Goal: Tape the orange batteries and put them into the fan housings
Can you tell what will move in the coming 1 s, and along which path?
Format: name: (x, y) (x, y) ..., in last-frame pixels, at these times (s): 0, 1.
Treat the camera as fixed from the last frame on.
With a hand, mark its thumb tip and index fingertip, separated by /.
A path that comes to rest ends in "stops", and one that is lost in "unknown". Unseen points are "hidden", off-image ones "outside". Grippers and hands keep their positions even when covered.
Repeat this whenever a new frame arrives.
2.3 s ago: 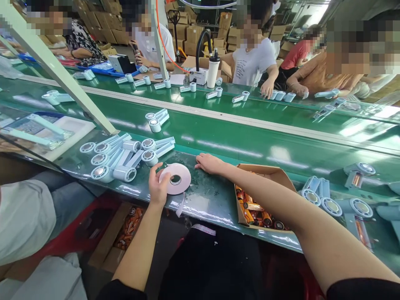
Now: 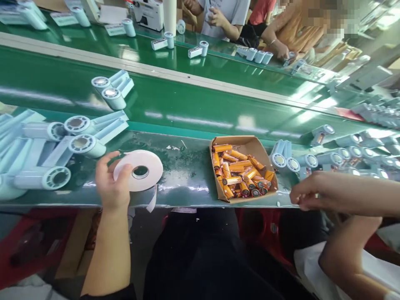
right hand: (294, 198)/(301, 207) (287, 211)/(290, 215)

